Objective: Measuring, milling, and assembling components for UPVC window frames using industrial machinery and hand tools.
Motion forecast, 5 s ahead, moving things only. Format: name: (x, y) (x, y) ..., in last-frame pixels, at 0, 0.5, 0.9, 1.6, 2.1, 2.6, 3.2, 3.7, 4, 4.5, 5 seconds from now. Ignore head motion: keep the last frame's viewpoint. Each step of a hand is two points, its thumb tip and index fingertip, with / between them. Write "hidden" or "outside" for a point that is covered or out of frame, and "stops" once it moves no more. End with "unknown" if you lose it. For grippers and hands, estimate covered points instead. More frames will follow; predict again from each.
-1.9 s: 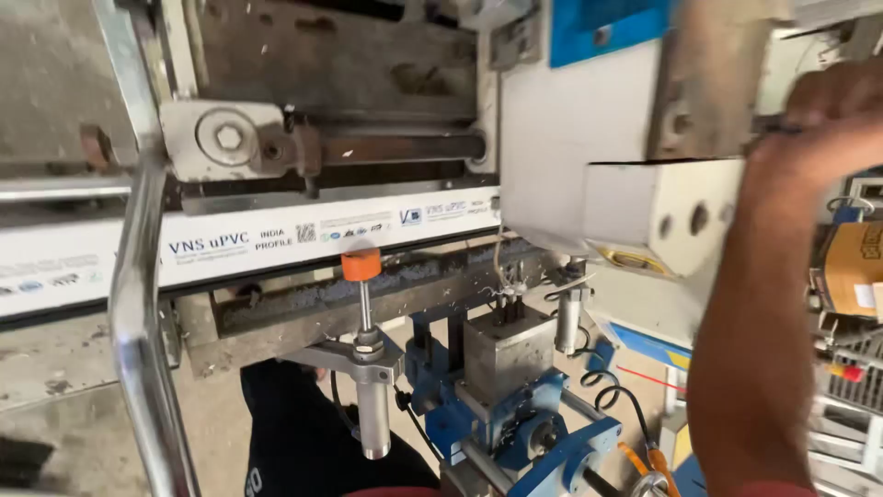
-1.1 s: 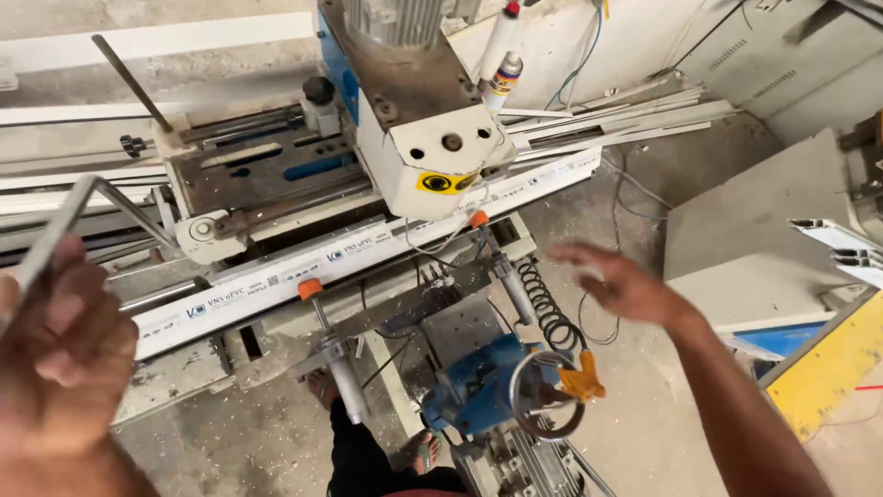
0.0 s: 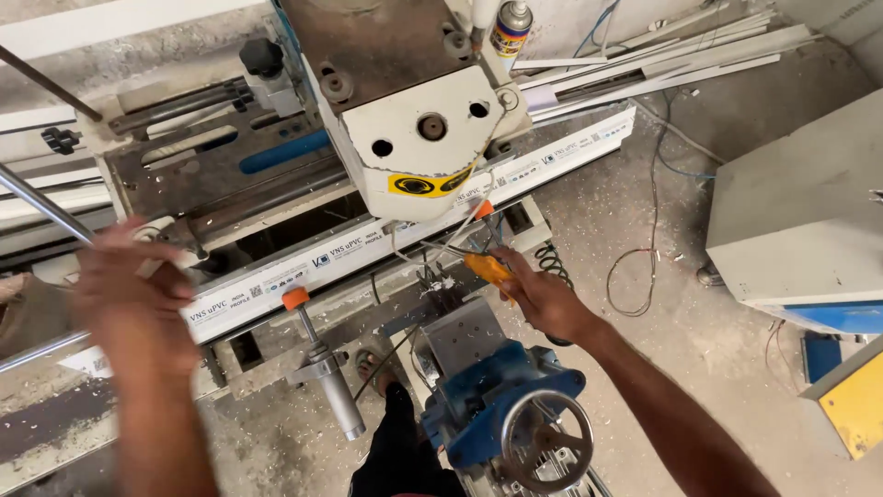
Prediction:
orange air blow gun: (487, 268) (480, 242) (476, 240) (467, 236) (641, 424) (587, 443) (593, 446) (586, 435) stops
left hand: (135, 242)/(155, 228) (402, 283)/(402, 255) (393, 274)/(404, 251) (384, 271)/(388, 274) (399, 269)/(401, 258) (410, 300)/(417, 299) outside outside outside (348, 451)/(350, 449) (223, 332)/(181, 310)
right hand: (512, 274)/(508, 249) (519, 250)/(506, 215) (506, 257)/(505, 258) (490, 262)/(479, 233) (643, 421)/(623, 397) (601, 471)/(596, 427) (595, 483)/(600, 406) (625, 486)/(616, 410) (642, 389)/(623, 349) (563, 275)/(560, 244) (571, 270)/(557, 242)

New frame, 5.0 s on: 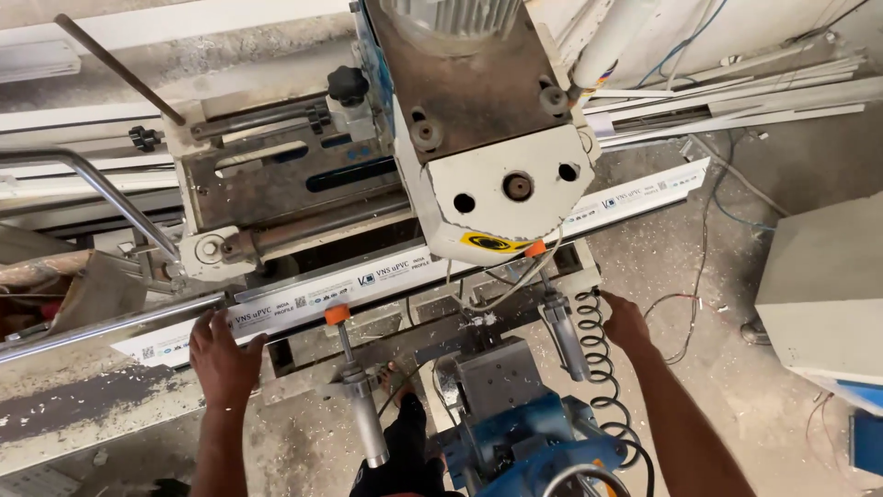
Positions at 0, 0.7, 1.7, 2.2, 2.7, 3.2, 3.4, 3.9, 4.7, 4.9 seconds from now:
white uPVC profile with printed film: (428, 262) (431, 277) outside outside outside outside outside outside outside outside
left hand: (261, 337)/(225, 311) (237, 353)/(209, 337) outside outside outside outside outside outside outside outside
right hand: (612, 318)/(600, 286) (628, 210)/(598, 211) outside unknown

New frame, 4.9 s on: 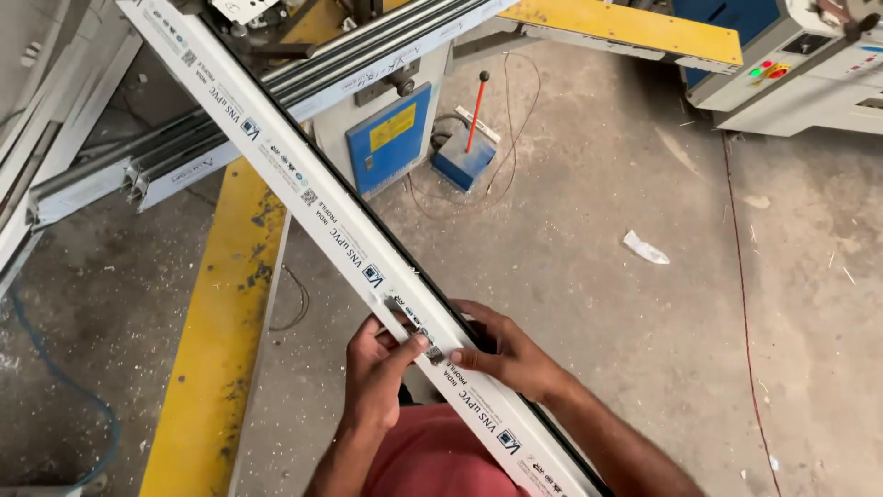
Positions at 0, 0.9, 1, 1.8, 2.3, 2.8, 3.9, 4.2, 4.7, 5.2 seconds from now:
white uPVC profile with printed film: (407, 320) (467, 183) (452, 175) (362, 187) (368, 196) (372, 161) (362, 141) stops
small white window latch: hidden outside outside outside outside outside outside (402, 72) (364, 78) (372, 97)
left hand: (422, 333)/(413, 307) (510, 199)/(510, 186) (486, 178)/(483, 163) (366, 176)/(358, 163) (322, 182)/(312, 173) (396, 129)/(389, 137) (427, 58)/(397, 56) (429, 54)/(404, 57) (384, 134)/(376, 138) (389, 121)/(383, 129)
right hand: (449, 357)/(444, 304) (518, 173)/(477, 159) (507, 165)/(467, 153) (408, 161)/(378, 178) (407, 146)/(371, 157) (409, 107)/(372, 115) outside (432, 46)/(396, 19) (389, 72)/(368, 66) (388, 83)/(374, 81)

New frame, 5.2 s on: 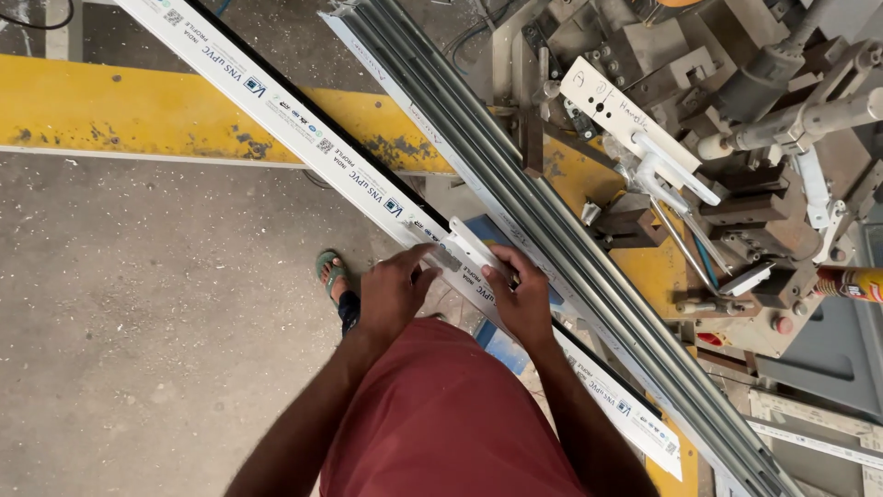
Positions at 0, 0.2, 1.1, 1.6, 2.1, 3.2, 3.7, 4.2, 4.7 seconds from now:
small white window latch: (476, 248) (484, 246) (429, 242) (432, 249) (432, 251) (441, 242) (439, 246) (444, 241) (444, 240)
left hand: (442, 274)/(433, 267) (444, 263)/(446, 257) (411, 255)/(413, 247) (411, 237)/(412, 230) (424, 240)/(408, 227) (429, 237)/(417, 229) (431, 252)/(415, 245) (433, 240)/(417, 236) (434, 236)/(416, 232)
right hand: (486, 270)/(488, 251) (488, 269)/(489, 252) (447, 272)/(437, 253) (444, 275)/(433, 253) (445, 265)/(446, 239) (469, 255)/(463, 235) (470, 252)/(461, 240) (467, 251)/(461, 234) (472, 262)/(469, 230)

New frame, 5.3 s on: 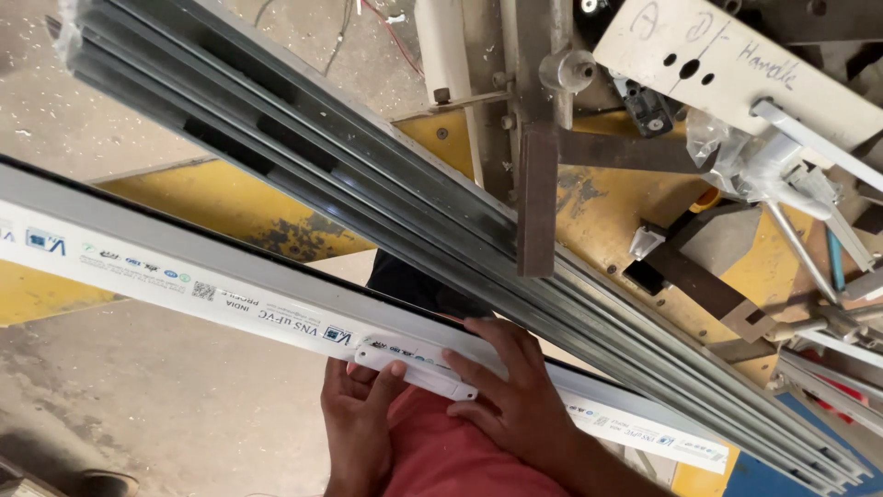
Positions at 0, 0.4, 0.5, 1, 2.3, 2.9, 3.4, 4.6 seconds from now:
white uPVC profile with printed film: (400, 348) (398, 346) (398, 347) (397, 361) (391, 387) (386, 380) (382, 367) (385, 362)
small white window latch: (415, 373) (414, 368) (412, 367) (415, 373) (398, 389) (397, 386) (391, 374) (396, 370)
left hand: (398, 361)/(378, 338) (425, 381)/(399, 345) (425, 381)/(402, 348) (428, 405)/(420, 367) (421, 416)/(409, 376) (404, 390)/(417, 366) (424, 385)/(430, 368) (387, 367)/(340, 330)
right hand: (449, 412)/(445, 354) (464, 415)/(432, 387) (460, 412)/(430, 386) (444, 400)/(440, 372) (446, 446)/(432, 369) (427, 427)/(398, 410) (410, 413)/(382, 411) (415, 402)/(413, 329)

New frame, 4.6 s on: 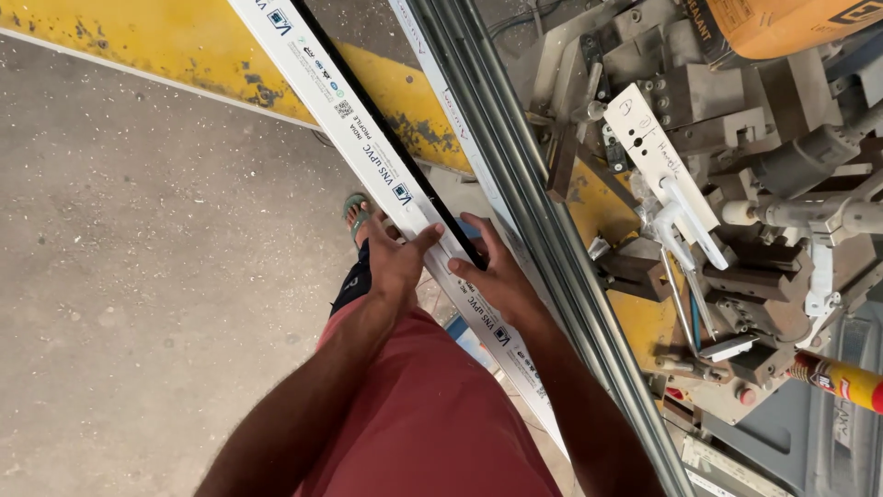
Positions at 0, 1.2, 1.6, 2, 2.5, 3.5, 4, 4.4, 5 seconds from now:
white uPVC profile with printed film: (430, 235) (440, 219) (444, 222) (440, 223) (441, 221) (461, 217) (491, 287) (474, 389) (470, 464)
small white window latch: (435, 246) (438, 231) (441, 235) (437, 233) (441, 232) (465, 232) hidden hidden hidden
left hand: (439, 229)/(397, 210) (431, 210)/(413, 198) (448, 233)/(423, 226) (438, 234)/(417, 232) (440, 226)/(424, 228) (450, 201)/(438, 199) (488, 271)/(465, 234) (477, 404)/(490, 329) outside/(485, 416)
right hand: (449, 264)/(462, 218) (440, 236)/(456, 205) (452, 249)/(464, 201) (452, 237)/(464, 198) (453, 236)/(465, 202) (468, 278)/(481, 222) (534, 377)/(515, 303) outside/(506, 400) outside/(508, 483)

